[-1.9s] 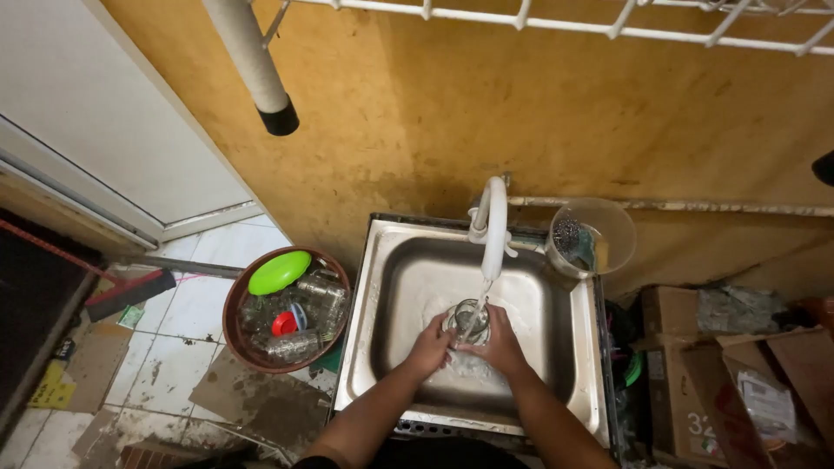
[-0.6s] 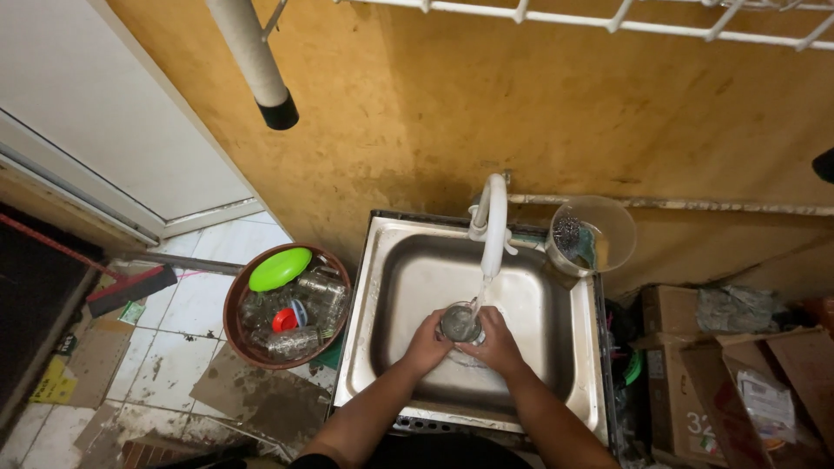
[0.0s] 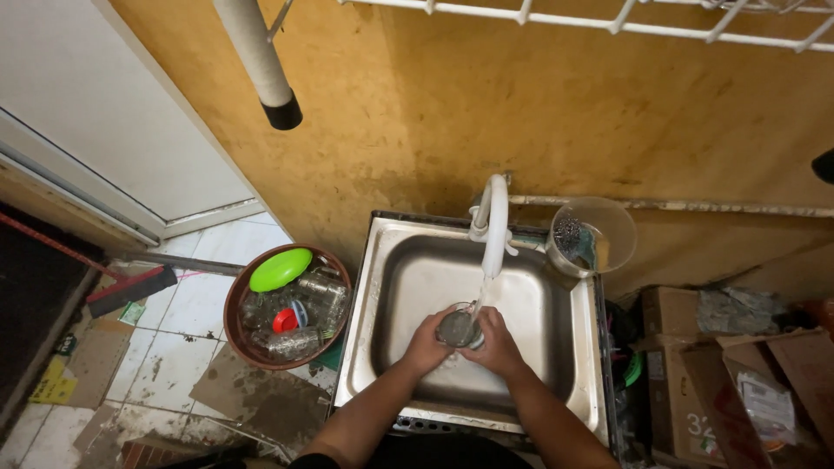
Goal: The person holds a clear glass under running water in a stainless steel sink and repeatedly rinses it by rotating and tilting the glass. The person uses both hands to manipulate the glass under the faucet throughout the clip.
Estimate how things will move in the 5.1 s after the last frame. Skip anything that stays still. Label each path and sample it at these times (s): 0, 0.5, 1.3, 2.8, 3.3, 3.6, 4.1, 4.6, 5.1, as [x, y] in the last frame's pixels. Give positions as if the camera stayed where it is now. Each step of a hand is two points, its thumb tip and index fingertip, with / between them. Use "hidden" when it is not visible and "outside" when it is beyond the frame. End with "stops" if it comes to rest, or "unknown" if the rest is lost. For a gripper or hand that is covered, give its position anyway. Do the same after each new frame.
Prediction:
clear drinking glass: [457, 330] [454, 330] [466, 325] [464, 324] [483, 321] [474, 323] [477, 324] [478, 326] [453, 328]
left hand: [454, 345]/[455, 304] [460, 346]/[455, 310] [462, 351]/[451, 313] [462, 351]/[453, 314] [464, 362]/[453, 320] [464, 360]/[451, 316] [441, 326]/[413, 292] [450, 342]/[420, 293] [462, 352]/[448, 297]
right hand: [455, 352]/[470, 318] [439, 351]/[460, 316] [447, 345]/[470, 311] [446, 345]/[469, 310] [460, 337]/[480, 310] [458, 340]/[479, 310] [463, 352]/[487, 309] [461, 344]/[487, 301] [443, 348]/[456, 305]

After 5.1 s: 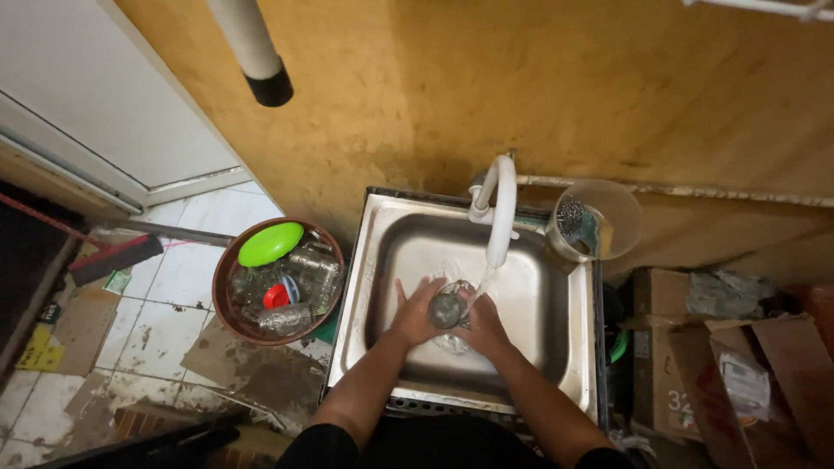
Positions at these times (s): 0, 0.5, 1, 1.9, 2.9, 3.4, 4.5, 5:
left hand: [458, 335]/[445, 279] [456, 324]/[446, 280] [435, 291]/[453, 306] [441, 278]/[459, 285] [457, 310]/[463, 312] [456, 309]/[445, 291] [448, 293]/[453, 299] [451, 295]/[454, 303]
right hand: [438, 330]/[452, 287] [442, 326]/[462, 289] [436, 326]/[466, 287] [469, 315]/[471, 293] [455, 319]/[486, 292] [442, 319]/[462, 293] [439, 327]/[463, 298] [452, 315]/[477, 290]

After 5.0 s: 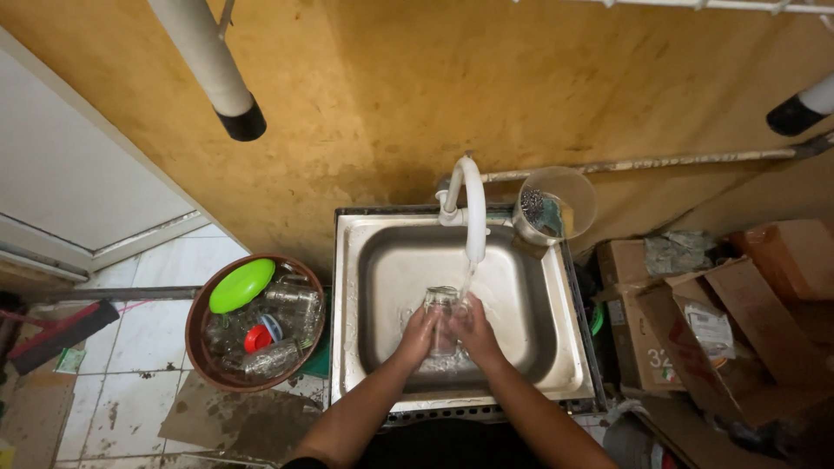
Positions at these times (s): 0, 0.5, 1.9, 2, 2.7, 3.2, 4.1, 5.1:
left hand: [441, 300]/[444, 308] [453, 309]/[436, 309] [432, 308]/[435, 317] [423, 299]/[435, 304] [426, 286]/[430, 298] [427, 295]/[432, 305] [429, 304]/[444, 318] [405, 292]/[434, 298]
right hand: [445, 320]/[463, 291] [438, 331]/[453, 298] [427, 333]/[447, 306] [427, 334]/[446, 309] [428, 346]/[450, 303] [435, 335]/[448, 307] [456, 312]/[451, 302] [440, 329]/[454, 301]

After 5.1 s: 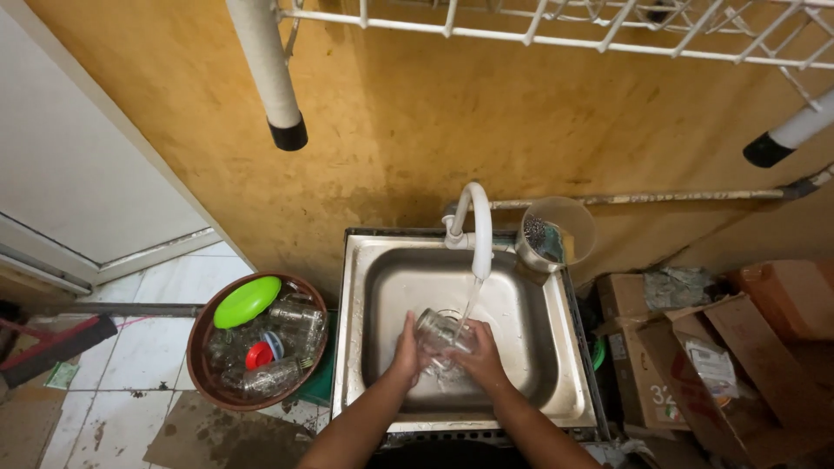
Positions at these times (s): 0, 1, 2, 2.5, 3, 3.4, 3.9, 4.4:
left hand: [410, 312]/[438, 320] [433, 332]/[452, 360] [416, 313]/[431, 319] [423, 319]/[451, 348] [442, 341]/[429, 320] [444, 349]/[433, 313] [456, 360]/[438, 336] [449, 364]/[417, 320]
right hand: [444, 350]/[458, 323] [435, 371]/[441, 330] [443, 362]/[453, 321] [442, 350]/[449, 322] [446, 343]/[452, 321] [465, 335]/[454, 328] [468, 332]/[466, 312] [442, 351]/[457, 311]

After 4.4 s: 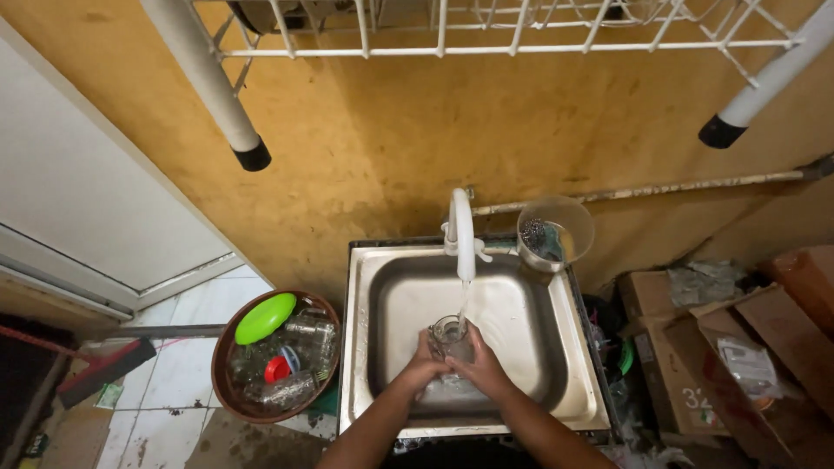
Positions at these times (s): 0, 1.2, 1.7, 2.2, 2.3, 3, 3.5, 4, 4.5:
left hand: [453, 371]/[423, 329] [426, 323]/[429, 322] [420, 333]/[437, 342] [433, 343]/[452, 350] [432, 342]/[432, 340] [464, 366]/[448, 330] [466, 358]/[453, 331] stops
right hand: [444, 358]/[459, 317] [452, 353]/[460, 332] [443, 361]/[453, 327] [446, 365]/[458, 325] [445, 365]/[457, 324] [474, 334]/[459, 338] [446, 368]/[452, 337] stops

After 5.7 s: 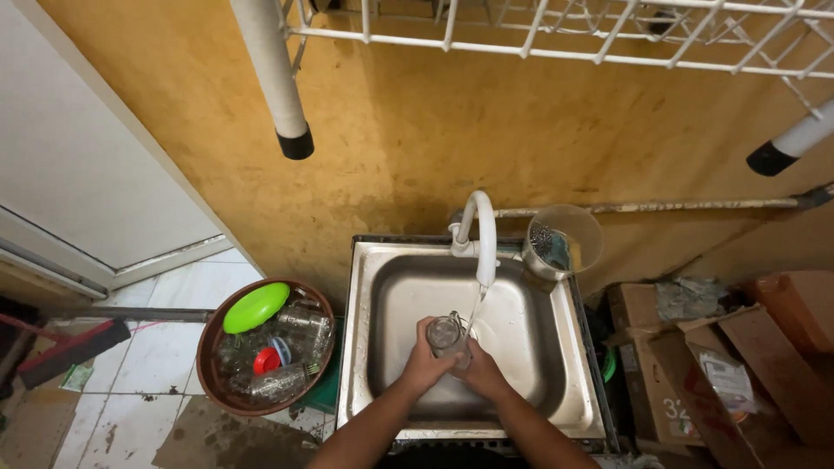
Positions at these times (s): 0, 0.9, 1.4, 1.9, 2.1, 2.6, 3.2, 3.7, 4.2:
left hand: [461, 355]/[441, 320] [426, 333]/[436, 339] [436, 338]/[457, 362] [431, 333]/[452, 350] [433, 327]/[462, 351] [465, 356]/[455, 337] [439, 326]/[429, 322] [438, 328]/[429, 329] [423, 333]/[440, 332]
right hand: [444, 366]/[452, 342] [447, 367]/[461, 339] [446, 371]/[451, 328] [453, 352]/[454, 338] [456, 347]/[456, 342] [465, 342]/[464, 353] [438, 369]/[444, 338] [454, 353]/[456, 339] [476, 336]/[469, 334]

